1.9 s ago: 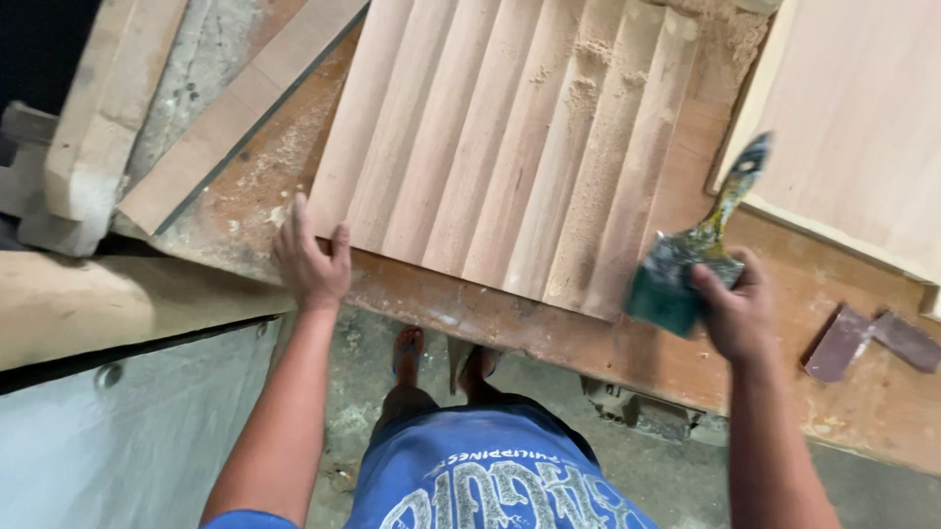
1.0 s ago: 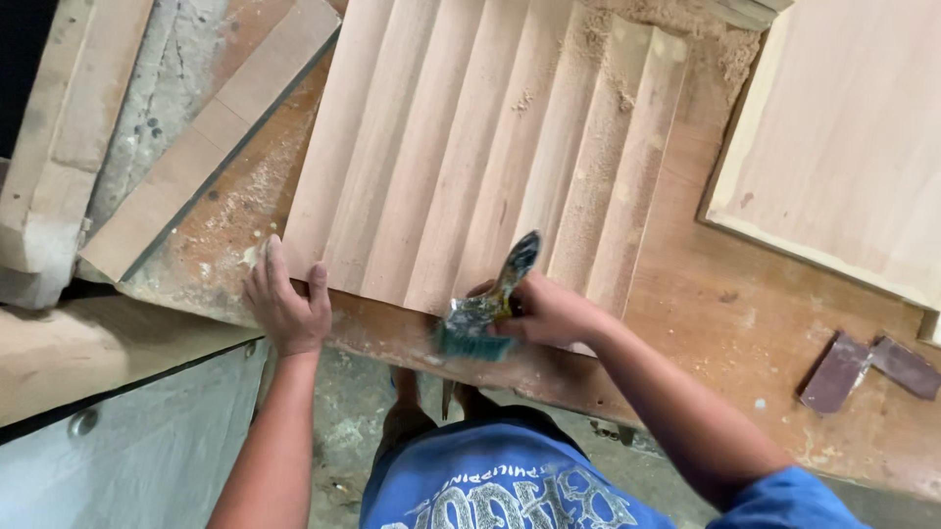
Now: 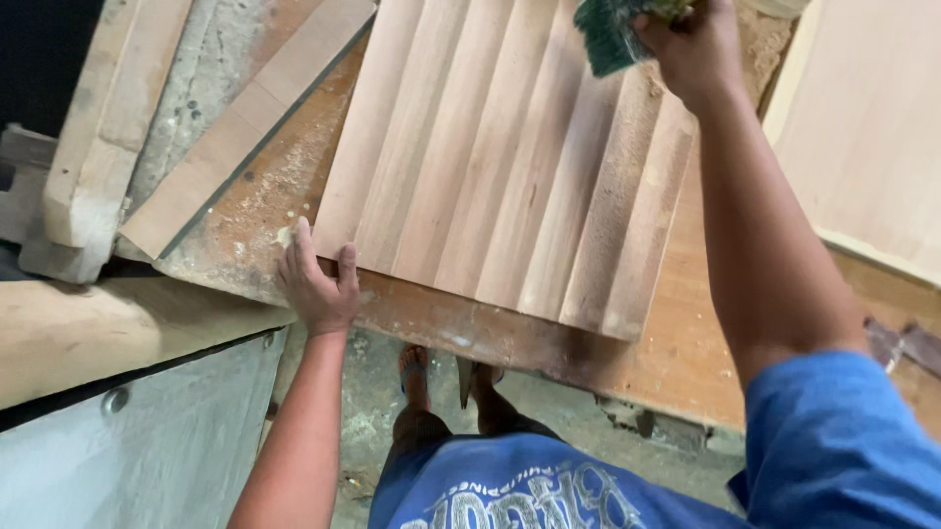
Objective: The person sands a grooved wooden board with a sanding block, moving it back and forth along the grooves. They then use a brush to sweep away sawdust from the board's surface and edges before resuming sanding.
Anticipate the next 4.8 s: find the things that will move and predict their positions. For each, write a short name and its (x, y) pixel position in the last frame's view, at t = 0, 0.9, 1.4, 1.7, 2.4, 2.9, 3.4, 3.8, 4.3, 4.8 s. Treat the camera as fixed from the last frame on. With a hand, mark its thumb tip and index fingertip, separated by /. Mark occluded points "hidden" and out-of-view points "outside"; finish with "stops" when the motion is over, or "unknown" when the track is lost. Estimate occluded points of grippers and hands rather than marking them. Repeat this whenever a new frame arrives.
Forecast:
grooved wooden board: (507, 147) (507, 147) (511, 136) (505, 175) (479, 210) (520, 261) (487, 255) (478, 254) (456, 226) (444, 234)
paintbrush with green bristles: (629, 21) (581, 436) (626, 373) (677, 436) (684, 525) (770, 514) outside outside outside (578, 260)
left hand: (355, 246)/(304, 218) (336, 235)/(314, 214) (339, 219)/(326, 218) (262, 254)/(253, 222) (138, 207)/(152, 215) (226, 351)/(225, 317) (160, 310)/(173, 281) (139, 293)/(169, 275) (328, 340)/(388, 334) (344, 343)/(393, 341)
right hand: (632, 10)/outside (573, 466)/(555, 431) (634, 315)/(642, 316) (691, 383)/(698, 370) (692, 458)/(693, 451) (807, 451)/(796, 460) (671, 486)/(679, 498) (655, 498)/(661, 506) (630, 474)/(622, 468) (589, 259)/(575, 236)

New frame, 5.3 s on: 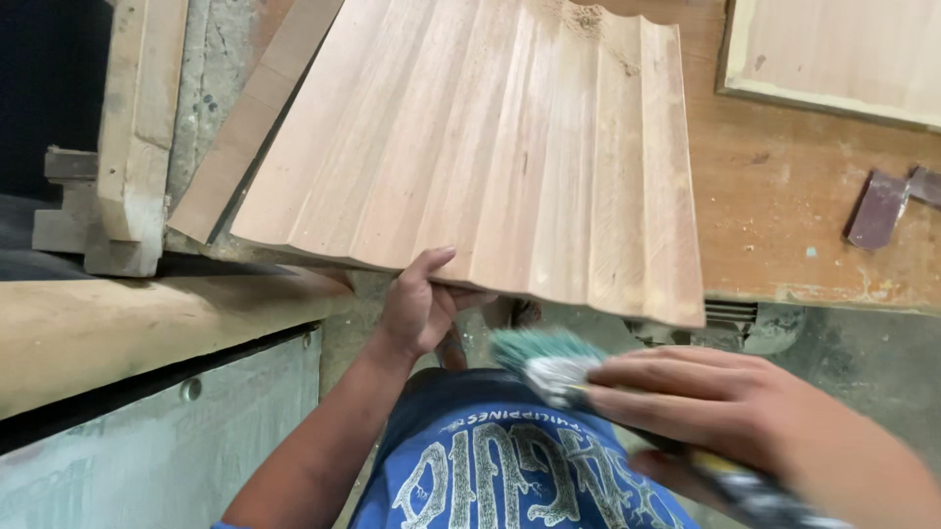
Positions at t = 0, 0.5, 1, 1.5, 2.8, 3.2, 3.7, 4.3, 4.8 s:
grooved wooden board: (482, 147) (513, 92) (497, 90) (518, 110) (510, 120) stops
paintbrush with green bristles: (617, 404) (726, 309) (685, 328) (667, 313) (769, 193) stops
maroon sandpaper block: (876, 210) (876, 210) (876, 210) (876, 210) (751, 193) (529, 277) (575, 204) (572, 205) (575, 221)
left hand: (451, 249)/(477, 249) (458, 154)/(484, 152) (406, 163)/(443, 175) (470, 224)/(485, 245) (520, 195)/(522, 194) (529, 269)/(525, 269) (469, 145)/(433, 94) (475, 144)/(443, 99) (473, 137)/(444, 93)
right hand: (625, 459)/(563, 401) (769, 236)/(748, 269) (685, 267)/(707, 232) (657, 258)/(677, 229) (773, 177)/(780, 169) (532, 307)/(542, 300) (558, 228)/(573, 199) (509, 276)/(564, 192) (515, 297)/(568, 210)

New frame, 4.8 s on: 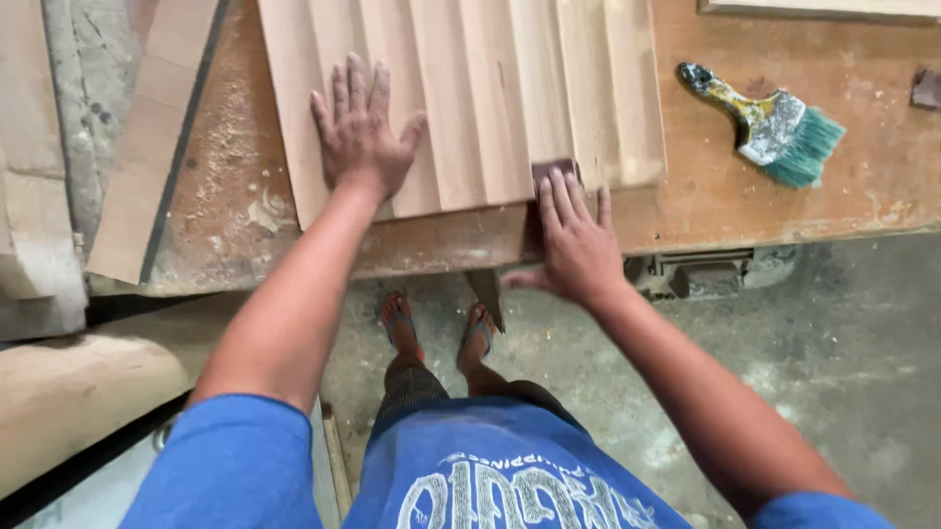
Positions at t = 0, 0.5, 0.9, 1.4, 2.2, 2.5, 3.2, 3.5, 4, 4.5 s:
maroon sandpaper block: (554, 191) (554, 169) (549, 141) (548, 137) (550, 172) (560, 198) (538, 158) (537, 156) (619, 187) (510, 265)
left hand: (423, 112)/(380, 63) (482, 110)/(401, 61) (485, 114)/(405, 64) (482, 114)/(402, 63) (480, 110)/(401, 62) (494, 125)/(404, 62) (480, 157)/(403, 91) (483, 160)/(404, 93) (503, 230)/(489, 170) (511, 271)/(511, 265)
right hand: (500, 288)/(545, 180) (502, 240)/(542, 149) (493, 230)/(537, 118) (534, 235)/(536, 107) (512, 262)/(543, 150) (540, 233)/(549, 169) (478, 241)/(522, 136) (479, 232)/(524, 133) (655, 170)/(655, 184) (536, 241)/(529, 247)

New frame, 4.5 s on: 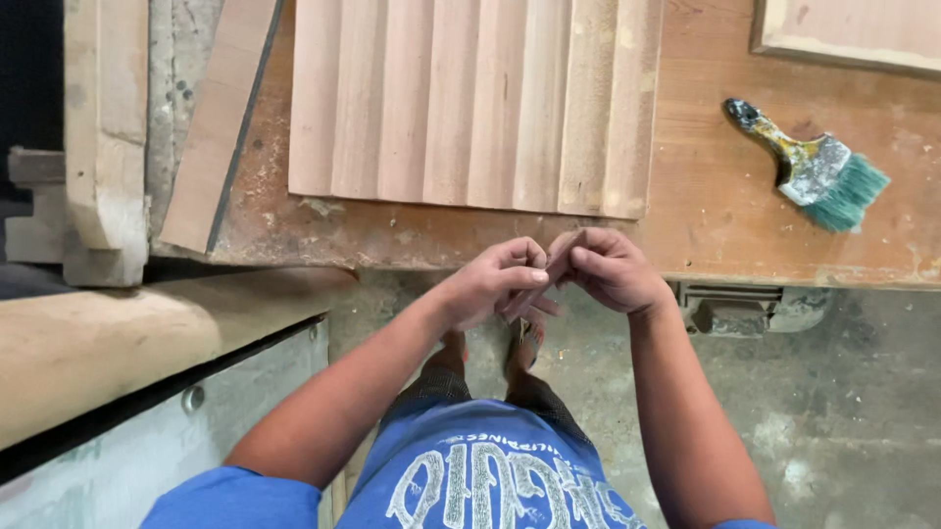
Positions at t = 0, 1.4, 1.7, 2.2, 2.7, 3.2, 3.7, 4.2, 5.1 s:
maroon sandpaper block: (547, 272) (536, 145) (544, 138) (535, 202) (535, 168) (534, 199) (539, 158) (539, 183) (543, 158)
left hand: (547, 278)/(547, 273) (622, 216)/(548, 129) (631, 192)/(554, 118) (616, 276)/(550, 184) (625, 229)/(548, 147) (616, 264)/(549, 179) (621, 221)/(549, 138) (620, 252)/(551, 168) (616, 235)/(549, 142)
right hand: (572, 253)/(564, 259) (600, 95)/(632, 47) (599, 104)/(632, 56) stops

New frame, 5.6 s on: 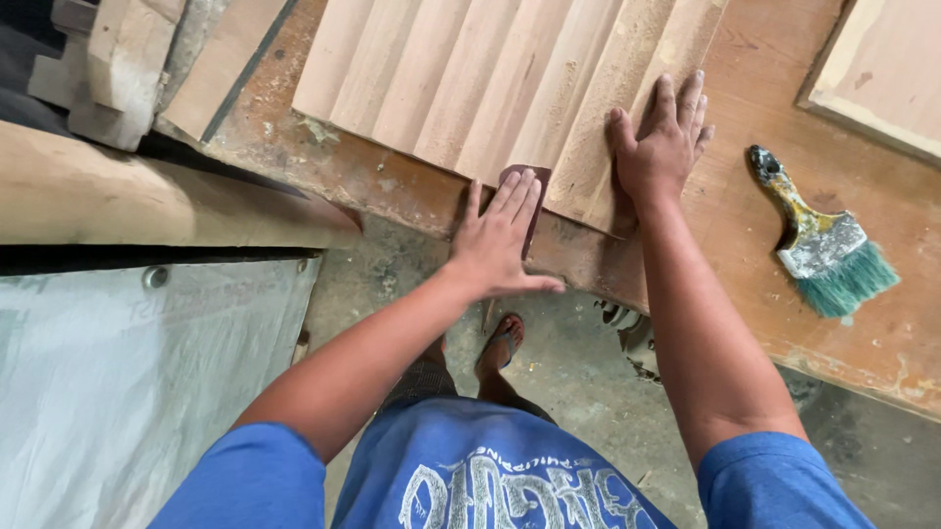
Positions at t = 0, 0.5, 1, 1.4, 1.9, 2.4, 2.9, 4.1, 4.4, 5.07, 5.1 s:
maroon sandpaper block: (522, 193) (549, 134) (567, 79) (528, 175) (554, 112) (534, 158) (522, 188) (529, 178) (528, 178) (553, 120) (548, 128)
left hand: (568, 293)/(537, 180) (603, 223)/(562, 118) (640, 152)/(585, 63) (594, 261)/(543, 165) (624, 191)/(566, 103) (592, 244)/(546, 150) (582, 269)/(535, 181) (593, 268)/(542, 168) (586, 272)/(542, 170) (612, 215)/(560, 116) (611, 215)/(560, 118)

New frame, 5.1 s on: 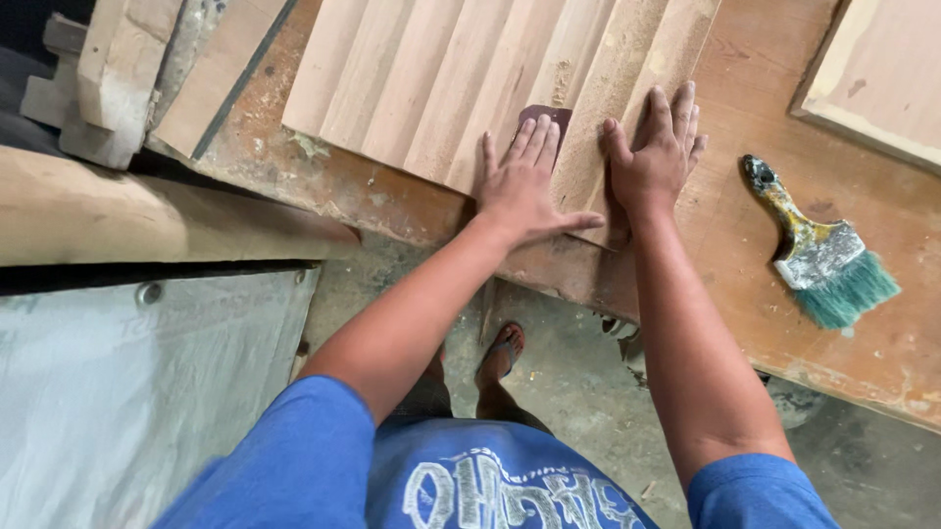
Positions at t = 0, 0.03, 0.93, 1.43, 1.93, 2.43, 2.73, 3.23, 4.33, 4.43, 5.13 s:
maroon sandpaper block: (541, 132) (536, 140) (511, 199) (523, 173) (526, 168) (514, 195) (532, 152) (513, 198) (545, 107) (526, 169) (547, 108)
left hand: (601, 228)/(549, 128) (600, 228)/(549, 129) (568, 293)/(524, 191) (583, 261)/(537, 168) (581, 271)/(540, 162) (571, 294)/(528, 189) (591, 251)/(546, 149) (572, 298)/(526, 192) (616, 191)/(558, 101) (588, 264)/(538, 162) (615, 188)/(562, 99)

